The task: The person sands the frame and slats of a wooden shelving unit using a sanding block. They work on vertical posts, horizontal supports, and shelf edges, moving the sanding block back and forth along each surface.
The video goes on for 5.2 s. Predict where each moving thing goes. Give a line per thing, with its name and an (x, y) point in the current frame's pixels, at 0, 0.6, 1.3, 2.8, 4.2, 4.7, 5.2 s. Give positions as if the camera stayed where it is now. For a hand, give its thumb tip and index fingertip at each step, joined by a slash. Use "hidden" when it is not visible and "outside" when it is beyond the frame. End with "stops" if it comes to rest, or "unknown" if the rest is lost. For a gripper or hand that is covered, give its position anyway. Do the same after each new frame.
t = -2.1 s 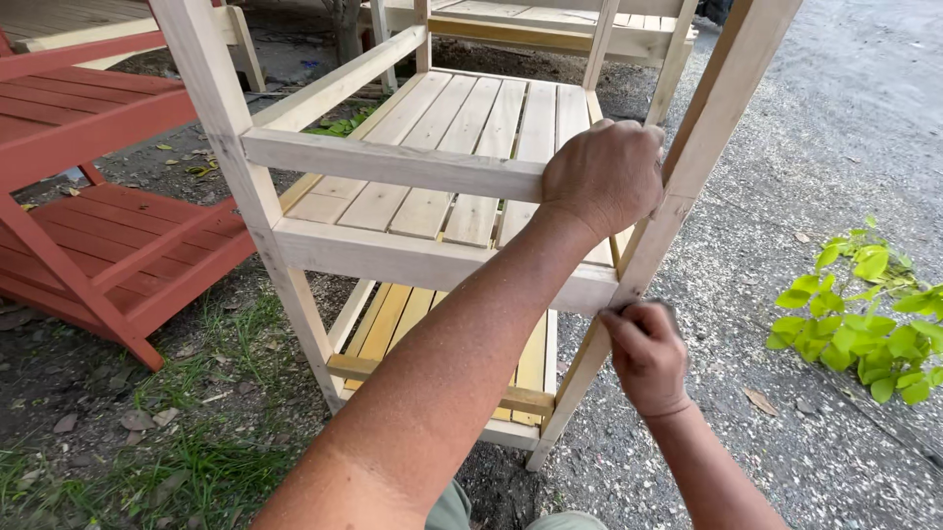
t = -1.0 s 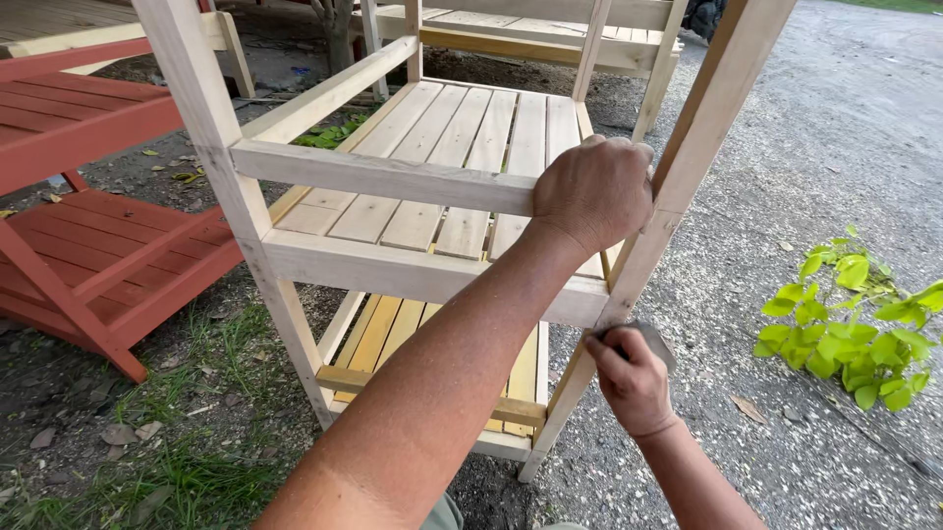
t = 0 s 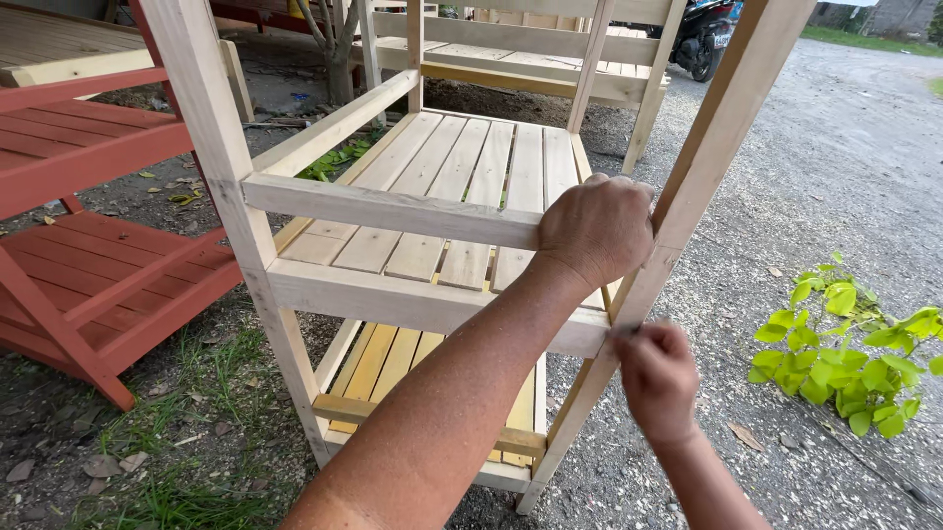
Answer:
dark gray sandpaper sheet: (634, 330) (695, 265) (654, 302) (692, 256) (738, 127) (722, 137) (737, 100)
left hand: (639, 208)/(633, 218) (644, 212)/(627, 219) (634, 210)/(629, 216) (626, 209)/(624, 219) (614, 175)/(612, 202) (619, 162)/(616, 185) (616, 165)/(612, 189)
right hand: (619, 333)/(623, 338) (671, 248)/(675, 251) (660, 259)/(662, 274) (671, 232)/(675, 236) (707, 106)/(706, 111) (682, 131)/(686, 135) (699, 102)/(698, 109)

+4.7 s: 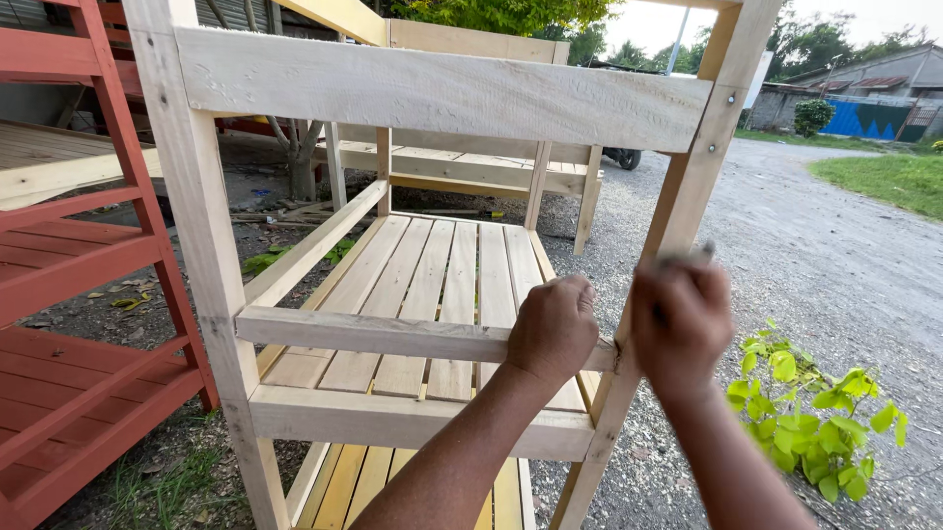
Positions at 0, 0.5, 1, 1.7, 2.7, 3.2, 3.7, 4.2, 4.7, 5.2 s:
dark gray sandpaper sheet: (678, 272) (684, 242) (700, 226) (747, 64) hidden hidden (733, 44) (729, 38) (715, 59) (712, 100)
left hand: (590, 286)/(589, 304) (588, 288)/(586, 306) (582, 311)/(586, 316) (586, 314)/(585, 325) (652, 121)/(640, 69) (647, 124)/(640, 73) (652, 124)/(643, 73) (656, 126)/(646, 72) (661, 121)/(647, 69) (663, 131)/(649, 64)
right hand: (643, 266)/(648, 270) (653, 241)/(654, 248) (688, 188)/(689, 202) (740, 20)/(729, 34) unknown

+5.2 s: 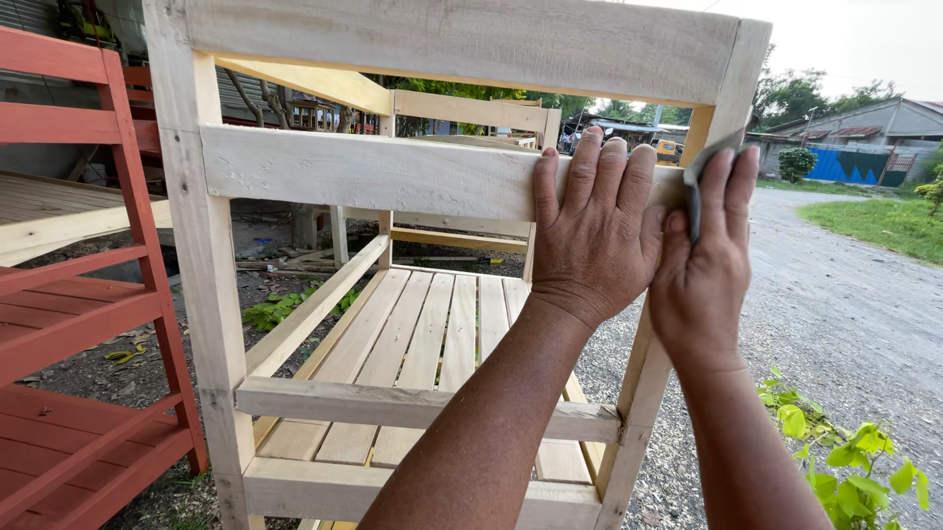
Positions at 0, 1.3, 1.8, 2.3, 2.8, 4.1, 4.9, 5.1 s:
dark gray sandpaper sheet: (704, 177) (751, 78) (709, 48) (716, 149) (720, 136) (721, 264) (695, 308) (697, 307)
left hand: (659, 206)/(641, 145) (654, 211)/(638, 151) (629, 208)/(639, 148) (600, 212)/(634, 146) (587, 205)/(627, 130) (589, 206)/(624, 148) stops
right hand: (685, 212)/(728, 154) outside/(718, 26) (706, 58)/outside (671, 185)/(682, 131) (677, 170)/(693, 119) (633, 315)/(627, 292) (625, 360)/(631, 347) (622, 359)/(632, 348)

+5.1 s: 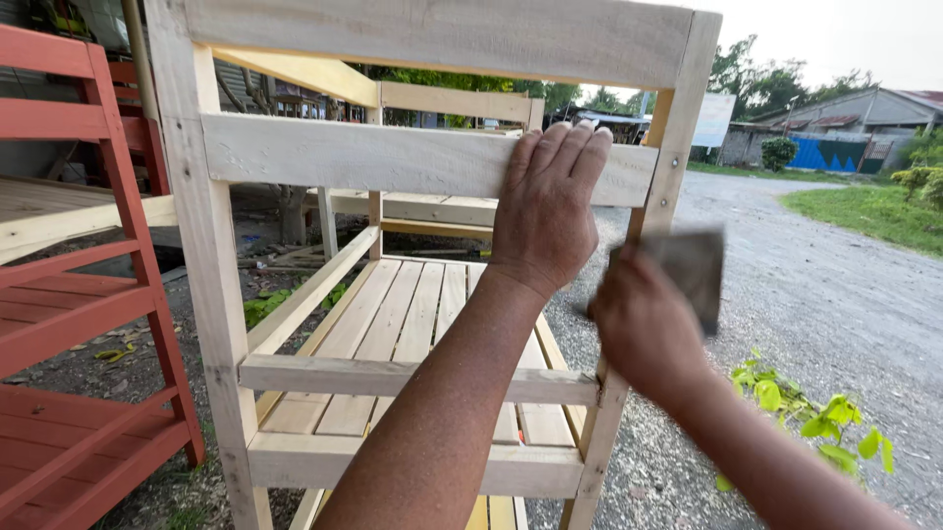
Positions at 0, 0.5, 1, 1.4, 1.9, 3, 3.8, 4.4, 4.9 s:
dark gray sandpaper sheet: (672, 277) (662, 311) (662, 330) (667, 315) (652, 327) (669, 274) (657, 310) (635, 376) (625, 363)
left hand: (573, 182)/(601, 129) (574, 186)/(601, 128) (581, 312)/(607, 276) (544, 321)/(544, 277) (534, 334)/(533, 295) (536, 336)/(540, 304) (538, 338)/(545, 311) (545, 338)/(552, 324) (548, 342)/(554, 341)
right hand: (605, 328)/(614, 318) (606, 357)/(591, 326) (595, 373)/(579, 344) (607, 367)/(597, 343) (604, 376)/(593, 361) (610, 322)/(596, 295) (617, 354)/(591, 318) (611, 404)/(594, 367) (607, 387)/(606, 373)

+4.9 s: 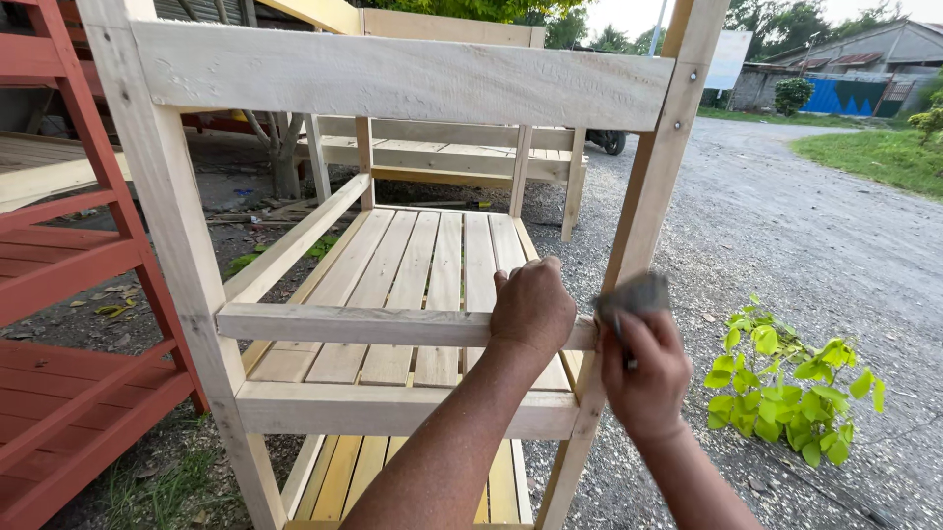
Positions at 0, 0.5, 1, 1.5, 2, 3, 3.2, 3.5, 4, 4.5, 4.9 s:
dark gray sandpaper sheet: (631, 305) (639, 313) (630, 347) (623, 370) (620, 350) (612, 349) (606, 349) (612, 349) stops
left hand: (548, 285)/(554, 284) (551, 289)/(551, 291) (552, 291)/(553, 294) (551, 293)/(554, 295) (580, 345)/(583, 310) (579, 347)/(575, 322) (584, 348)/(575, 317) (573, 337)/(575, 323) (575, 332)/(582, 325) (584, 327)/(582, 332) (580, 317)/(576, 324)
right hand: (610, 330)/(609, 316) (604, 342)/(603, 333) (601, 352)/(599, 349) (599, 361)/(600, 358) (616, 345)/(623, 344) (604, 343)/(613, 344) (599, 342)/(607, 343) (601, 342)/(610, 345) stops

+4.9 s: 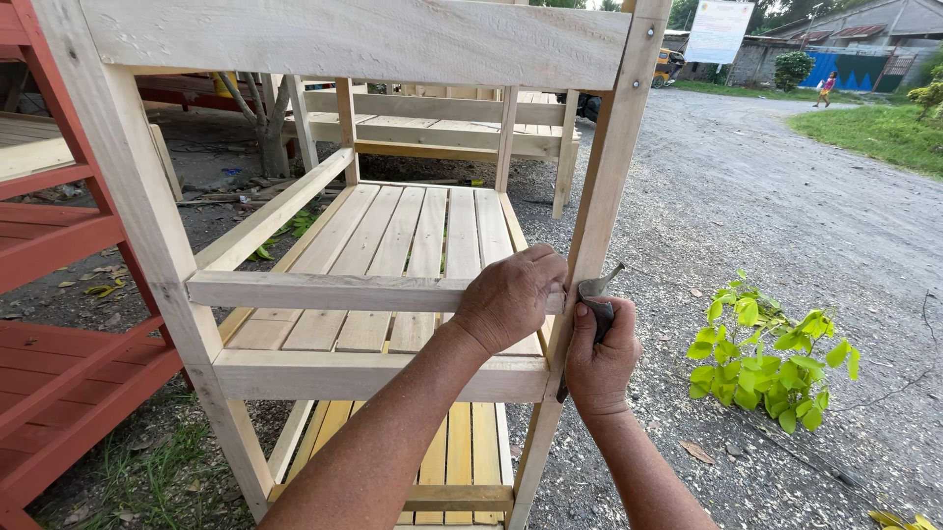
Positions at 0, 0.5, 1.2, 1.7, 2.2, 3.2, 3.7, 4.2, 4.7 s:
dark gray sandpaper sheet: (594, 309) (591, 308) (586, 306) (588, 306) (589, 306) (594, 306) (598, 306) (600, 306) (601, 271)
left hand: (557, 279)/(553, 286) (556, 292)/(555, 288) (554, 292)/(554, 292) (560, 296)/(556, 291) (549, 298)/(550, 284) (559, 303)/(565, 294) (562, 307)/(566, 294) (564, 311)/(563, 295) (581, 312)/(565, 290)
right hand: (584, 305)/(593, 308) (584, 304)/(592, 305) (580, 304)/(590, 304) (581, 303)/(590, 306) (581, 302)/(590, 308) (586, 303)/(594, 307) (590, 303)/(599, 306) (592, 310)/(599, 311) (580, 294)/(575, 285)

